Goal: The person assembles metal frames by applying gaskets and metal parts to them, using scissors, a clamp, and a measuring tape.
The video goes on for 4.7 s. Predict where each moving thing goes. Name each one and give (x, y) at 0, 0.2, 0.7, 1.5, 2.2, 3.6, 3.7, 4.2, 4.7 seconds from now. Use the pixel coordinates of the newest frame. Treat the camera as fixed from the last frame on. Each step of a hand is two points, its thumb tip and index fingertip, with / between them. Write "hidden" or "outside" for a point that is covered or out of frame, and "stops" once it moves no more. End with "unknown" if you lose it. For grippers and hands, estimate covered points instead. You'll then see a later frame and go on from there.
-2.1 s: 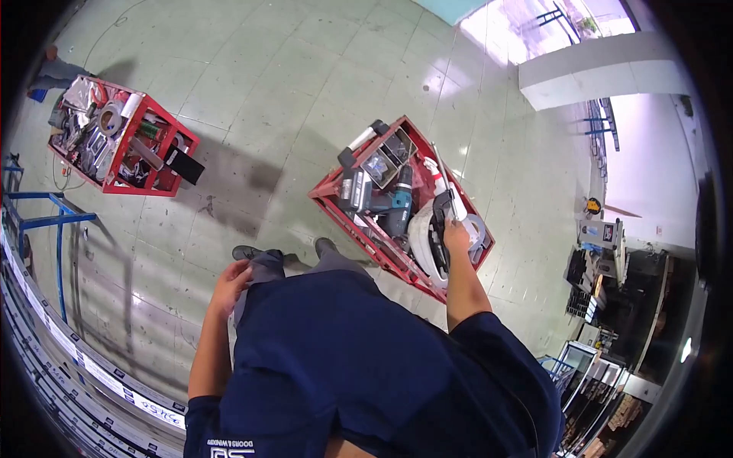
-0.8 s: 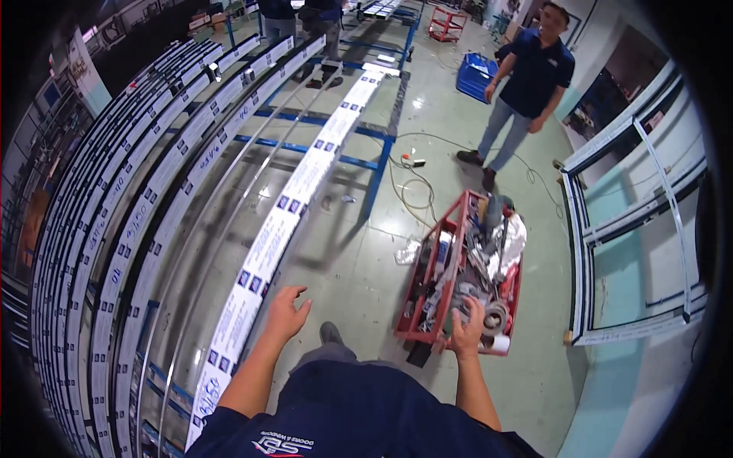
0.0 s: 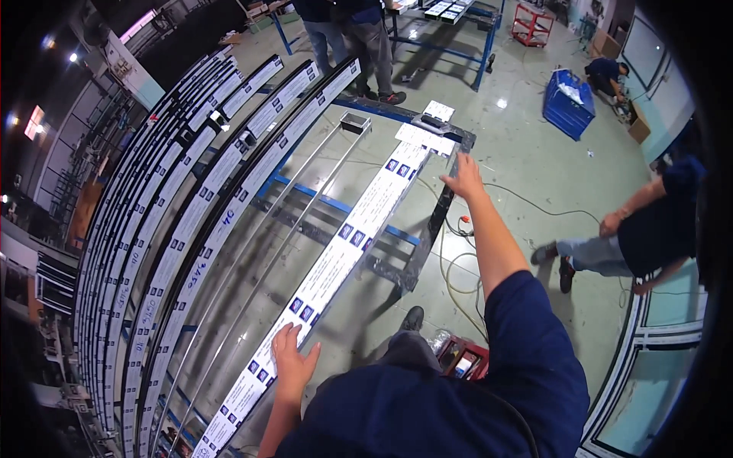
long aluminium profile with white protective film: (300, 315) (304, 306) (343, 256) (344, 261) (359, 253) (250, 409) stops
short white profile offcut: (425, 140) (422, 134) (456, 166) (471, 415) hidden hidden hidden hidden hidden
left hand: (318, 346)/(301, 329) (325, 331)/(304, 314) (339, 300)/(324, 272) (346, 279)/(331, 237) (345, 282)/(330, 258) (347, 299)/(321, 279) (348, 311)/(313, 287) (349, 307)/(308, 283) (348, 308)/(306, 290)
right hand: (444, 178)/(460, 153) (441, 159)/(455, 130) (472, 201)/(483, 174) (452, 436)/(472, 438) (455, 305)/(468, 299) (394, 189)/(394, 195) (396, 184)/(395, 193) (398, 188)/(398, 199) (380, 204)/(386, 220)

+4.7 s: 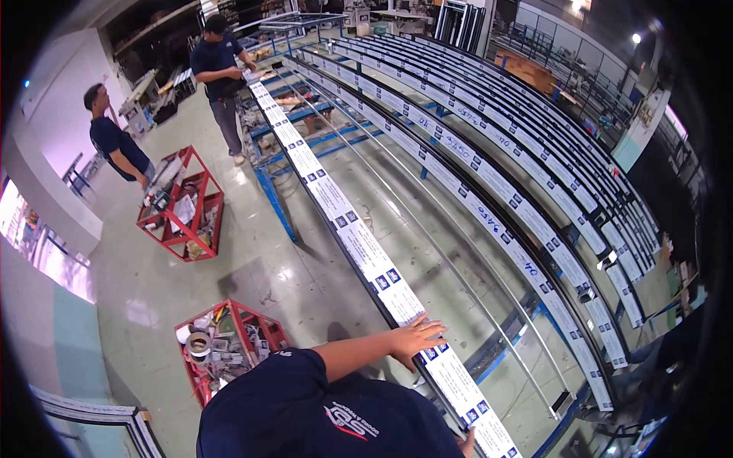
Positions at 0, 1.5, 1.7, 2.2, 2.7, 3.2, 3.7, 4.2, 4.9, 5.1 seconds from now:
long aluminium profile with white protective film: (347, 223) (303, 144) stops
left hand: (414, 368)/(446, 340) (216, 227)/(215, 233) (210, 228)/(210, 235) (186, 203)/(185, 208) (193, 165)/(192, 170) (198, 148)/(197, 153) (202, 150)/(202, 154) (203, 154)/(203, 159) stops
right hand: (485, 424)/(470, 423) (247, 149)/(250, 151) (237, 138)/(239, 138) (231, 122)/(233, 122) (247, 100)/(250, 98) (257, 96)/(266, 89) stops

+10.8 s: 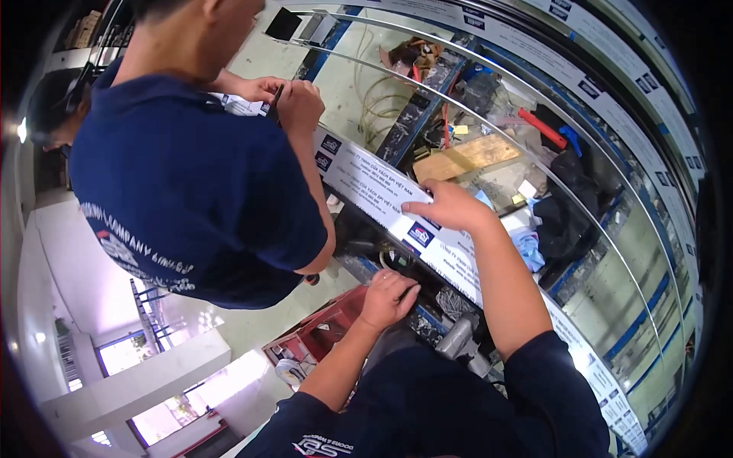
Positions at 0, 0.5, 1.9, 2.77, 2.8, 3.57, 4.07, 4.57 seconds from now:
long aluminium profile with white protective film: (504, 284) (478, 263) (474, 266) stops

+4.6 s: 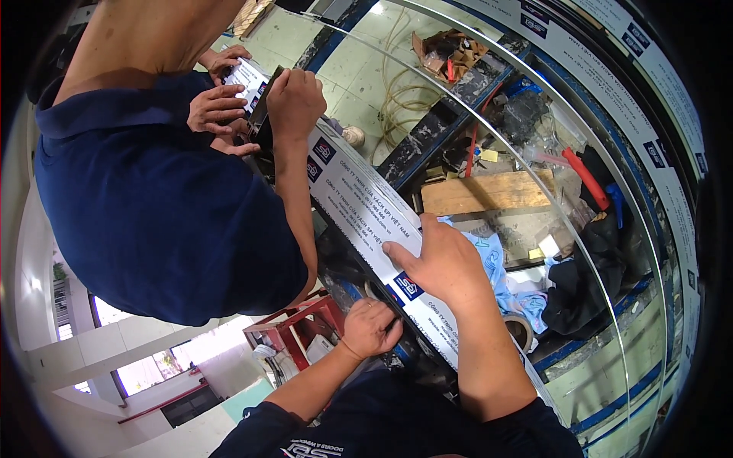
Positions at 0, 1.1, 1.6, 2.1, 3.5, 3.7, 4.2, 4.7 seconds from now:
long aluminium profile with white protective film: (456, 332) (456, 333) (455, 331) (450, 325) (494, 358) (507, 372) (509, 382) (509, 383)
left hand: (398, 321)/(398, 314) (399, 320)/(398, 314) (399, 320)/(398, 313) (406, 326)/(394, 322) (340, 368)/(343, 363) (342, 368)/(345, 363) (350, 368)/(353, 359) (352, 367)/(353, 356)
right hand: (391, 248)/(426, 236) (392, 248)/(427, 238) (393, 248)/(428, 236) (399, 242)/(427, 225) (438, 301)/(469, 262) (433, 314)/(473, 278) stops

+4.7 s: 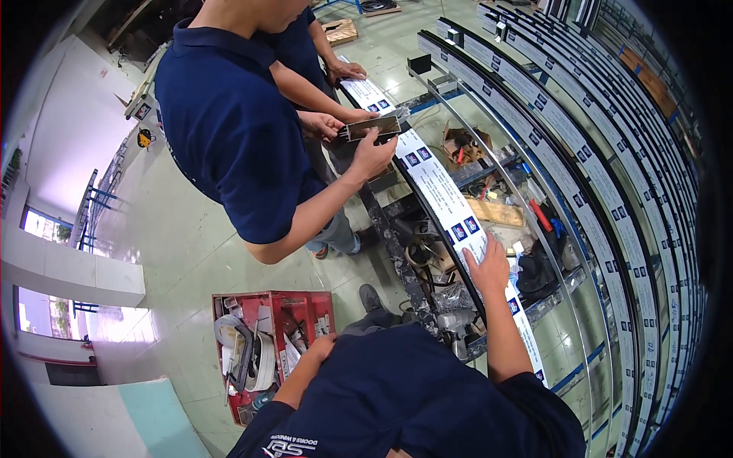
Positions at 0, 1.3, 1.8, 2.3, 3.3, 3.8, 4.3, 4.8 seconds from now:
long aluminium profile with white protective film: (511, 303) (507, 293) (505, 293) (513, 316) (504, 317) (514, 343) stops
long black rubber gasket strip: hidden hidden hidden hidden (445, 253) (436, 287) (443, 344) (449, 407)
left hand: (346, 341)/(341, 336) (344, 341)/(340, 336) (345, 341)/(341, 336) (352, 322)/(348, 316) (412, 235)/(420, 210) (421, 289)/(409, 273) (407, 306)/(413, 285) (420, 392)/(424, 384)
right hand: (467, 252)/(491, 234) (482, 243)/(496, 231) (475, 247)/(494, 233) (462, 257)/(488, 236) (454, 281)/(457, 260) (448, 302)/(452, 292) (467, 410)/(471, 417) (452, 424)/(458, 423)

